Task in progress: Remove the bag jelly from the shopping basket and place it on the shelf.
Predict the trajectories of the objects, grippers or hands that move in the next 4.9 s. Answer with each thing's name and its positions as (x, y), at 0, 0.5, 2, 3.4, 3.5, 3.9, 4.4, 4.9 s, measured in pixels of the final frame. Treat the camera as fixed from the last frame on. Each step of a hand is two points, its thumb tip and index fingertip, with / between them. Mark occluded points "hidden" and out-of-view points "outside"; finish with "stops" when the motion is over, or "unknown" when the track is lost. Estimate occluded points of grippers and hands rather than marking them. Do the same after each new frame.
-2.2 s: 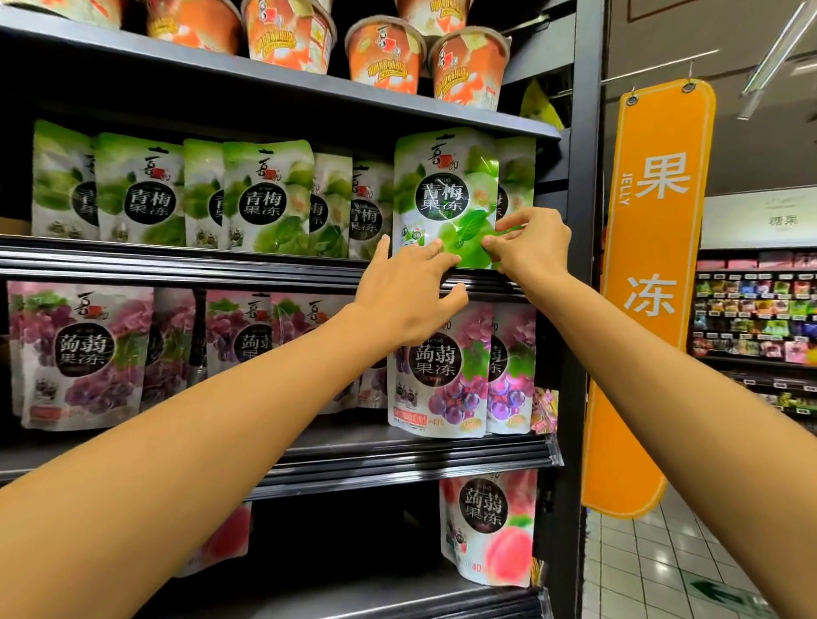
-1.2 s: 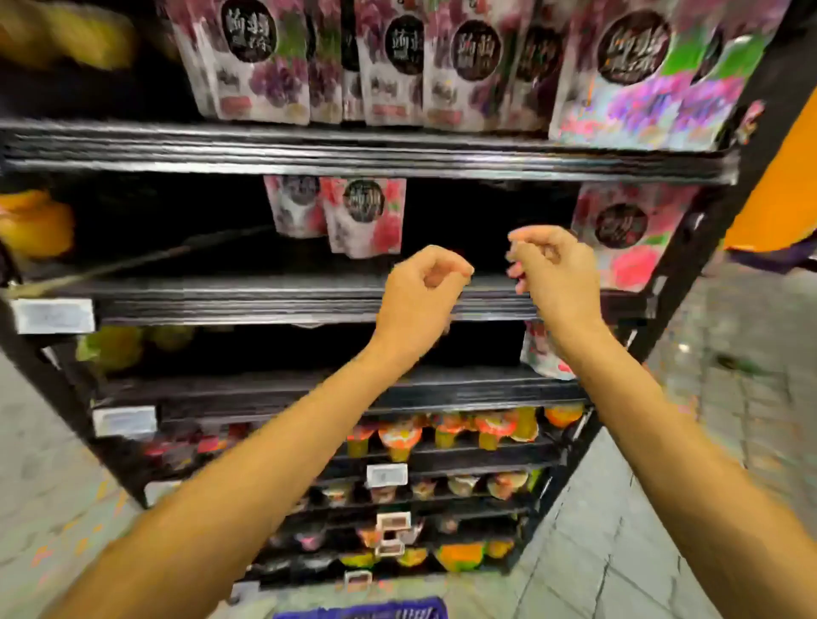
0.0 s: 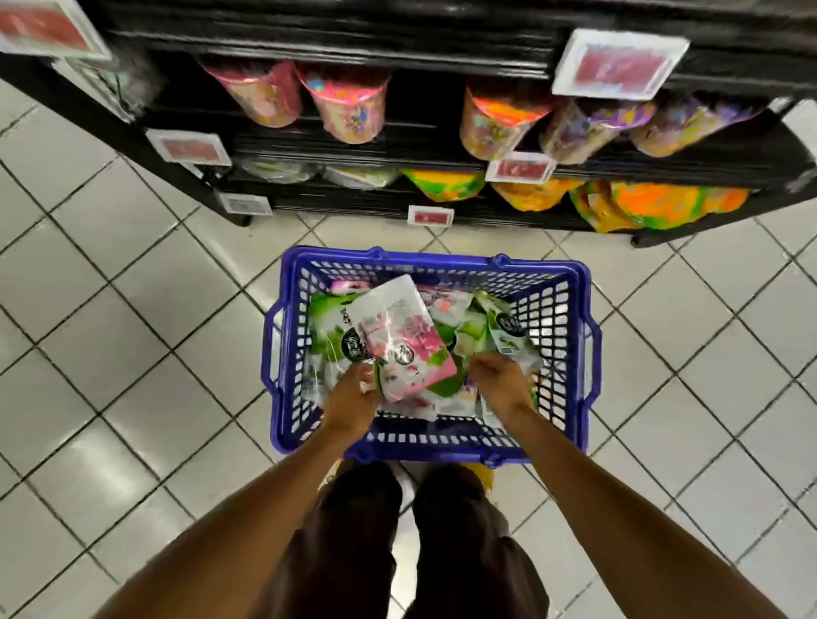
pink grape jelly pouch: (401, 338) (407, 358) hidden hidden hidden hidden hidden hidden
left hand: (371, 395)/(371, 371) (363, 377)/(386, 332) unknown
right hand: (470, 366)/(464, 370) (435, 357)/(431, 353) unknown

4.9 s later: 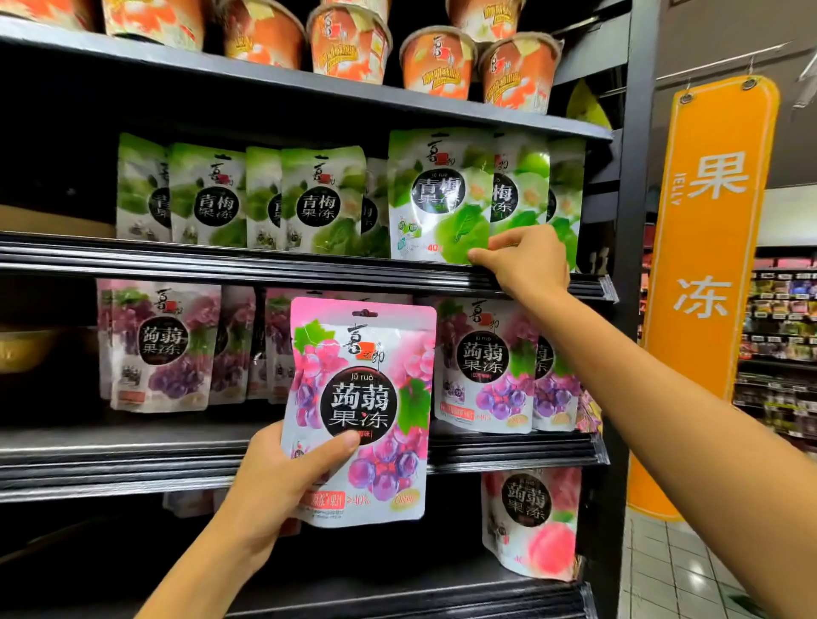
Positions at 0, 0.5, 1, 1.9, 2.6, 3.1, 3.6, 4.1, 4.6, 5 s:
pink grape jelly pouch: (359, 411) (373, 402) (404, 402) (431, 362) (439, 360) (429, 333) stops
left hand: (370, 454)/(357, 423) (373, 434)/(373, 416) (403, 422)/(401, 411) (445, 469)/(437, 409) (455, 466)/(442, 408) (444, 494)/(441, 449) outside unknown
right hand: (466, 244)/(482, 244) (480, 248)/(489, 251) (442, 418)/(439, 433) (464, 402)/(464, 389) (471, 408)/(483, 400) (480, 432)/(482, 426) outside outside outside outside

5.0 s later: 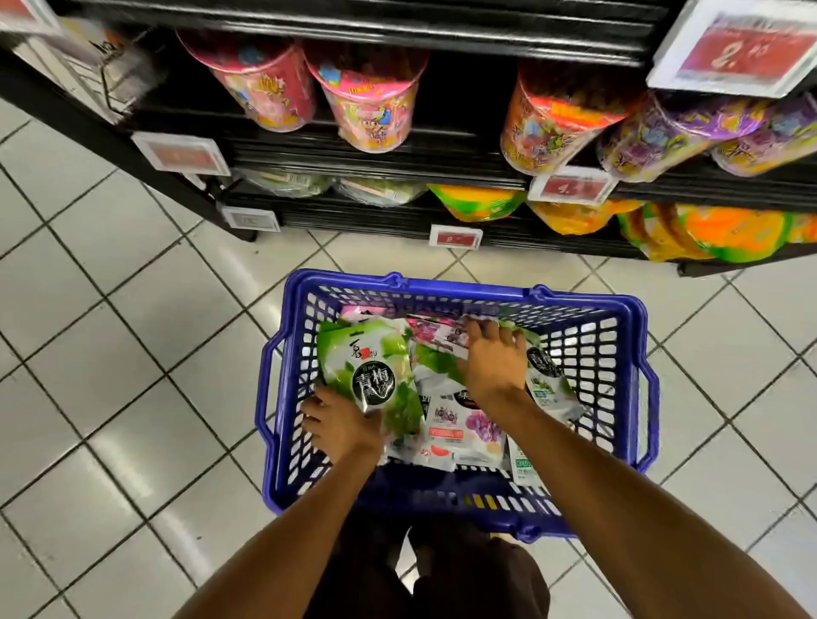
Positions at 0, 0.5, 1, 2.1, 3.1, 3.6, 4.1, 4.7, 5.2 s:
pink grape jelly pouch: (440, 336) (450, 341) (464, 399) hidden hidden hidden hidden hidden hidden
left hand: (385, 411)/(317, 389) (371, 401)/(352, 397) (351, 403)/(348, 398) unknown
right hand: (459, 361)/(470, 319) (463, 370)/(457, 350) (469, 425)/(486, 393) unknown

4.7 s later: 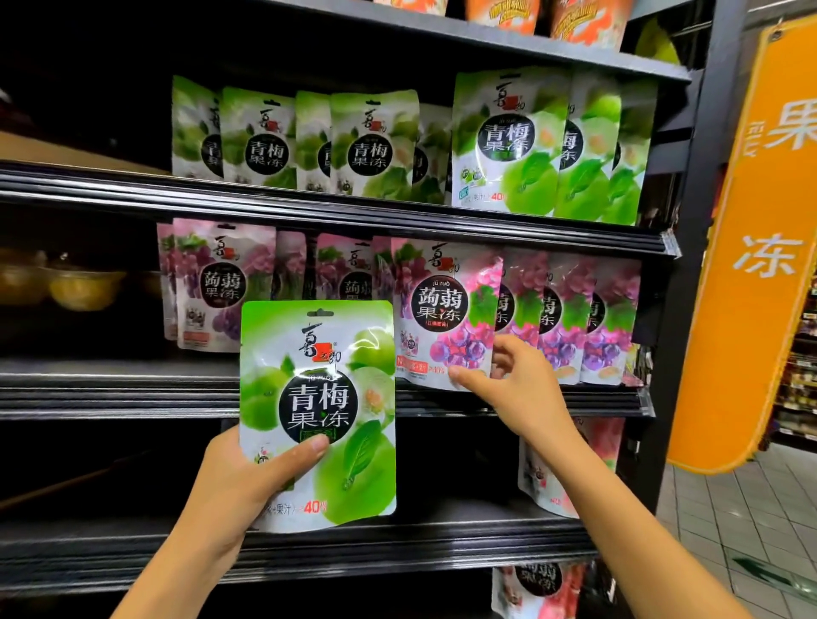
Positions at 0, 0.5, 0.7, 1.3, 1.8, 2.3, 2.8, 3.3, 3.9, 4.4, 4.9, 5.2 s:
green plum jelly pouch: (318, 413) (323, 405) (335, 410) (360, 401) (367, 396) (387, 349) (416, 304) (468, 173) (444, 109) (439, 129) stops
left hand: (321, 456)/(318, 414) (336, 444)/(322, 410) (348, 458)/(337, 418) (366, 443)/(360, 403) (373, 436)/(367, 397) (395, 389)/(385, 365) (407, 311)/(402, 303) (455, 260)/(456, 205) (460, 214)/(451, 147) (450, 224)/(449, 176) stops
right hand: (451, 371)/(477, 363) (440, 364)/(465, 357) (454, 364)/(472, 356) (467, 364)/(479, 367) (474, 368)/(482, 364) (475, 342)/(449, 360) (461, 333)/(459, 311) (499, 202)/(506, 197) (469, 117)/(478, 121) (460, 170)/(483, 163) (475, 170)/(488, 155) (474, 169)/(485, 150)

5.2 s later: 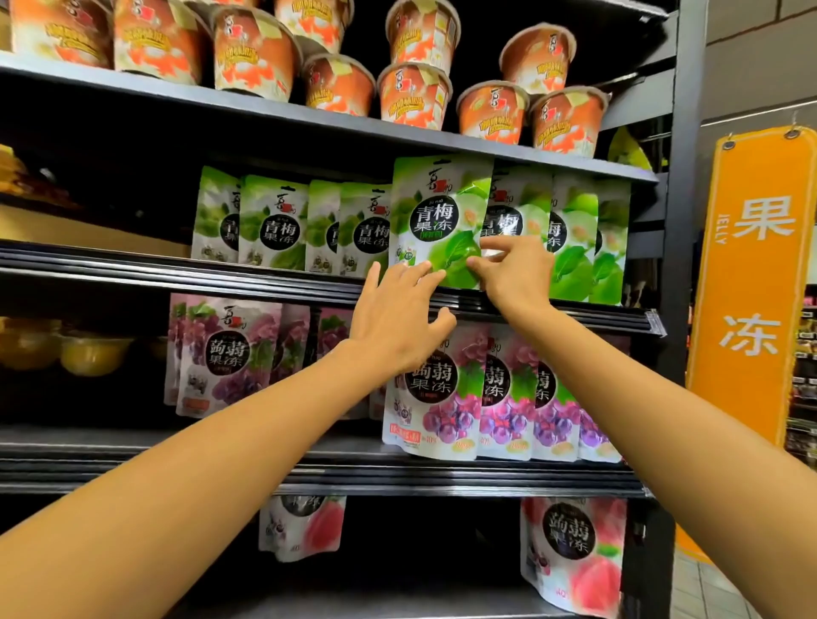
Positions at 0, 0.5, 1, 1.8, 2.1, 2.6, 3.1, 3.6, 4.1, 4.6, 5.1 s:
left hand: (449, 303)/(442, 263) (458, 305)/(449, 266) (457, 310)/(457, 271) outside outside unknown
right hand: (468, 256)/(479, 238) (471, 263)/(486, 257) (484, 257)/(494, 251) outside outside outside outside outside outside unknown

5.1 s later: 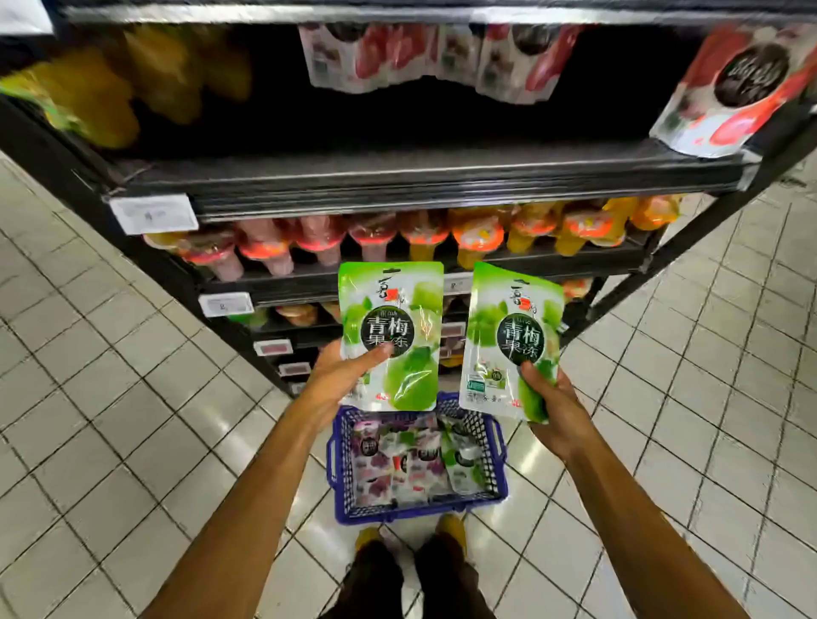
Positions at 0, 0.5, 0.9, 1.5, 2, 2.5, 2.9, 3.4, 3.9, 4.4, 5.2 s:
green plum jelly pouch: (389, 334) outside hidden hidden hidden hidden hidden hidden hidden hidden hidden
left hand: (397, 349)/(384, 337) (438, 46)/(420, 10) unknown
right hand: (519, 369)/(512, 353) outside unknown

